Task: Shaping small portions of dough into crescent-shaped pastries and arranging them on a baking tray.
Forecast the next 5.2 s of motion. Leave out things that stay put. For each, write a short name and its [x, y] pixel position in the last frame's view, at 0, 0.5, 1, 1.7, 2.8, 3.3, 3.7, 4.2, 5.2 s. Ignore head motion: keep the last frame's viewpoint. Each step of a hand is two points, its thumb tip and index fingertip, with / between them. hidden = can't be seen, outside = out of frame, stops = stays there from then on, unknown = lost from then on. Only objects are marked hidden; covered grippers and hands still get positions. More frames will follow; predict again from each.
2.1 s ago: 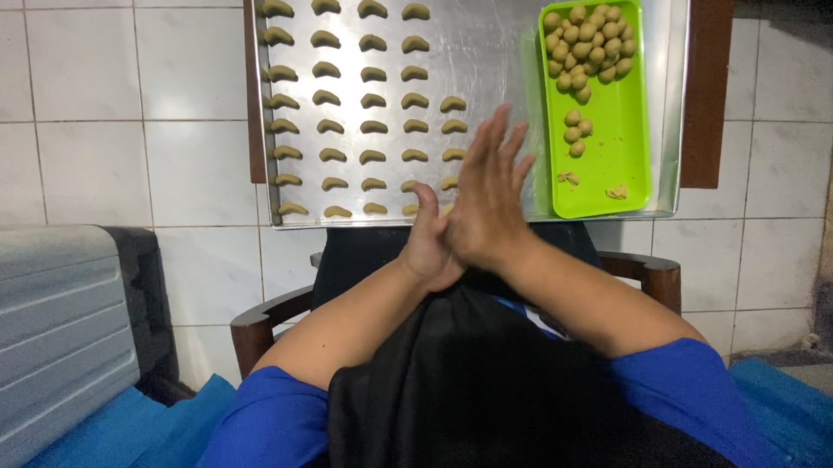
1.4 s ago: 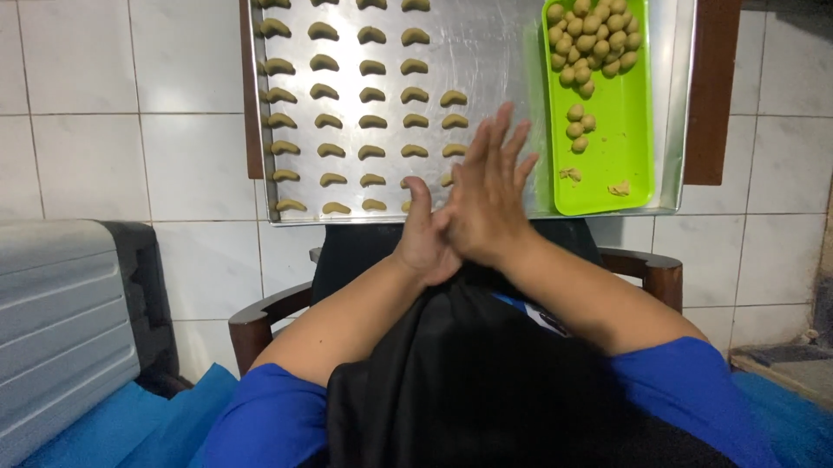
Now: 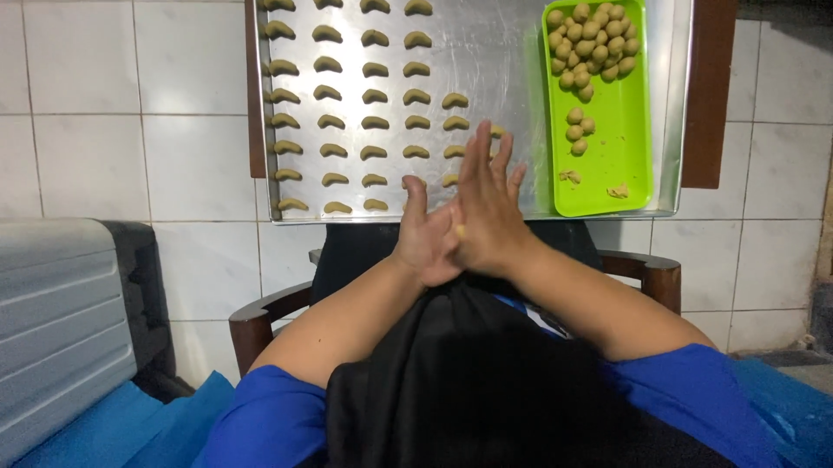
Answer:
left hand: [393, 175]/[494, 172] [396, 169]/[486, 169] [392, 172]/[474, 176] [380, 167]/[461, 148] [397, 171]/[455, 157] [400, 177]/[490, 164] [399, 178]/[495, 167] [407, 280]/[448, 158] [391, 172]/[478, 125]
right hand: [447, 218]/[469, 136] [460, 231]/[444, 222] [456, 238]/[474, 160] [420, 290]/[416, 209] [419, 277]/[423, 190] [432, 232]/[481, 128] [435, 224]/[486, 125] [423, 254]/[468, 149] [429, 207]/[473, 133]

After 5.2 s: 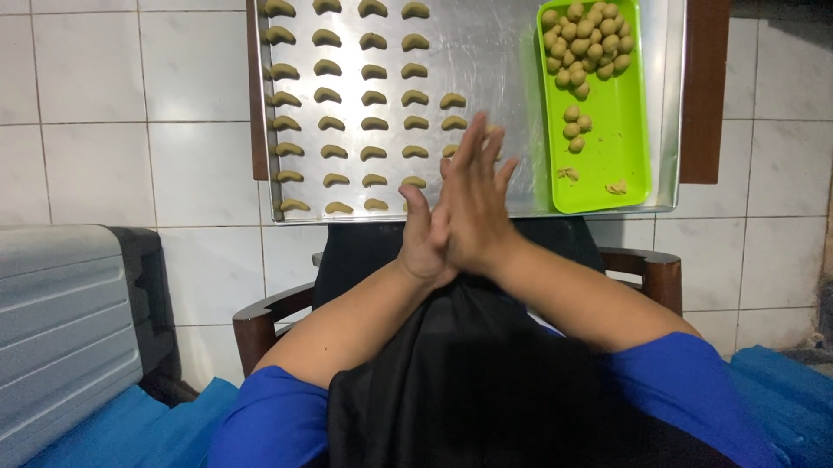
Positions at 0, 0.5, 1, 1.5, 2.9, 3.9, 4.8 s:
crescent dough piece: hidden hidden [441, 219] hidden [487, 109] [450, 72] [453, 72]
left hand: [388, 166]/[474, 120] [390, 174]/[479, 162] [382, 175]/[452, 153] [444, 183]/[456, 155] [420, 144]/[417, 132] [427, 157]/[425, 137] [431, 157]/[429, 136]
right hand: [427, 203]/[469, 129] [413, 233]/[459, 127] [435, 227]/[439, 200] [452, 213]/[448, 206] [488, 114]/[490, 97] [454, 75]/[452, 63] [488, 129]/[486, 118]

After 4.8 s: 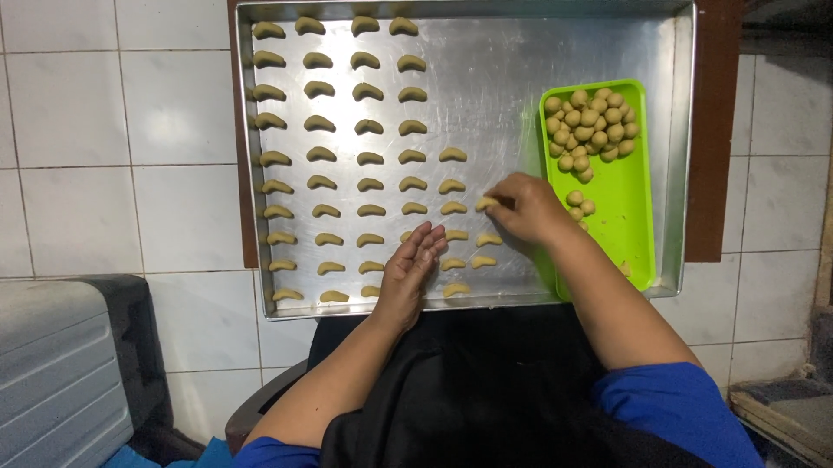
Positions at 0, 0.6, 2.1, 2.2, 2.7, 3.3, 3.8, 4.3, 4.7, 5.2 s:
crescent dough piece: [487, 203] [455, 124] stops
crescent dough piece: [488, 239] [488, 239] [482, 131] [471, 115] [446, 94] stops
crescent dough piece: [484, 261] [484, 261] [484, 261] [484, 261] [484, 261] [484, 261] [490, 240] [486, 100] [457, 74] [448, 66]
left hand: [430, 252]/[428, 223] [429, 251]/[425, 220] [428, 251]/[430, 223] [427, 249]/[430, 221] [424, 245]/[433, 221] [424, 245]/[427, 221] [427, 248]/[430, 224] [422, 244]/[422, 218] [420, 237]/[425, 212] [447, 226]/[438, 193]
right hand: [488, 211]/[486, 199] [460, 131]/[458, 114] [484, 140]/[485, 124] [477, 120]/[475, 105] [448, 99]/[447, 84] [484, 191]/[482, 184] [490, 250]/[492, 242] [486, 107]/[492, 97] [461, 79]/[459, 62] [449, 77]/[449, 55]

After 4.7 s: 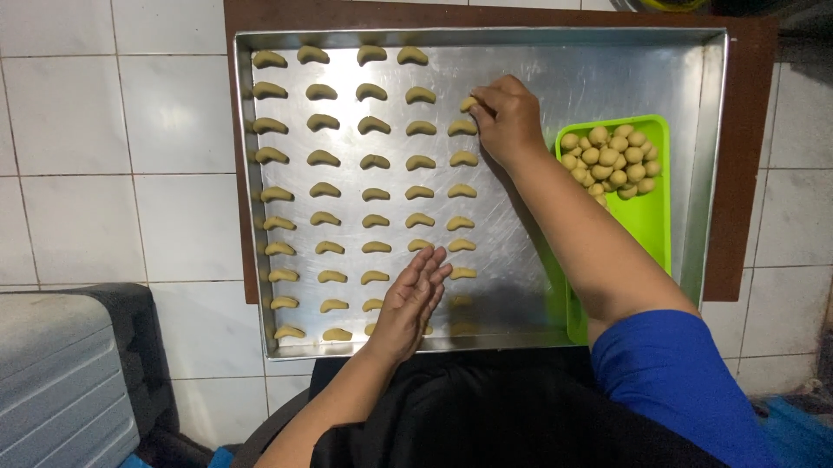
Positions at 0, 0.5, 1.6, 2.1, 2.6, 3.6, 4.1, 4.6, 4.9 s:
left hand: [427, 280]/[432, 248] [456, 271]/[447, 233] [467, 282]/[455, 238] [456, 279]/[461, 254] [415, 296]/[501, 290] [430, 323]/[499, 275] [431, 306]/[519, 293] [422, 300]/[518, 292] [425, 315]/[516, 296]
right hand: [472, 105]/[471, 89] [460, 105]/[460, 83] [594, 234]/[601, 221] [594, 274]/[617, 246] [418, 385]/[438, 266] [425, 451]/[448, 347] [463, 362]/[518, 254] [421, 440]/[446, 346] [414, 434]/[450, 296]

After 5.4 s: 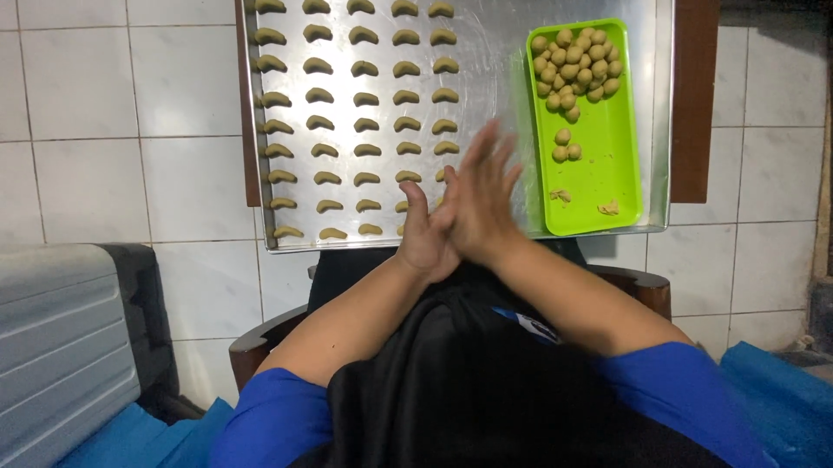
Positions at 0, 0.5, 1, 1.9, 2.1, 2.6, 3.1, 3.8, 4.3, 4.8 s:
left hand: [392, 181]/[465, 162] [409, 175]/[497, 179] [405, 182]/[490, 185] [389, 186]/[468, 142] [395, 182]/[463, 146] [373, 187]/[456, 177] [372, 187]/[450, 169] [402, 172]/[473, 168] [387, 186]/[461, 163] [400, 229]/[460, 153]
right hand: [439, 181]/[484, 128] [401, 319]/[411, 208] [433, 227]/[478, 136] [424, 225]/[456, 157] [431, 216]/[480, 130] [456, 212]/[468, 169] [435, 242]/[440, 216] [400, 302]/[417, 192] [423, 240]/[451, 171] [418, 276]/[452, 172]

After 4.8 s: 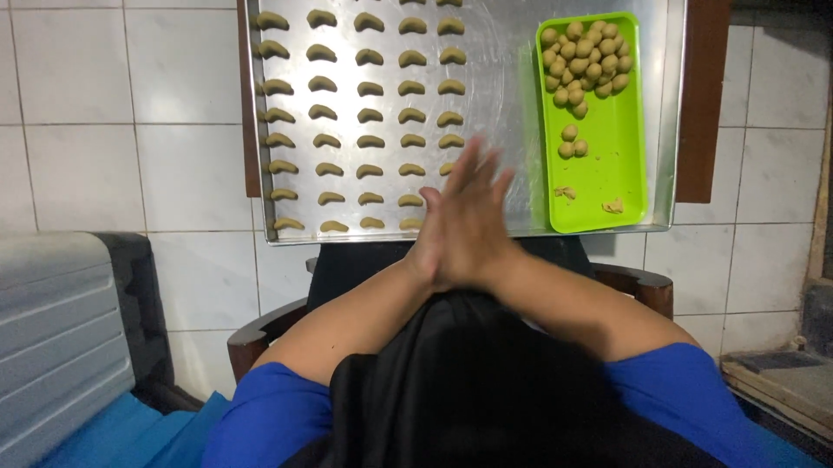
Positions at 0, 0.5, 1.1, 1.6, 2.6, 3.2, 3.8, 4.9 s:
left hand: [406, 224]/[468, 147] [397, 180]/[474, 159] [411, 307]/[437, 176] [390, 177]/[473, 158] [392, 181]/[469, 162] [418, 287]/[417, 187] [390, 190]/[462, 153] [442, 186]/[459, 162]
right hand: [422, 272]/[460, 166] [419, 294]/[458, 183] [421, 271]/[467, 165] [417, 280]/[449, 187] [410, 297]/[437, 197] [431, 218]/[479, 142] [412, 242]/[466, 159] [452, 229]/[447, 217]

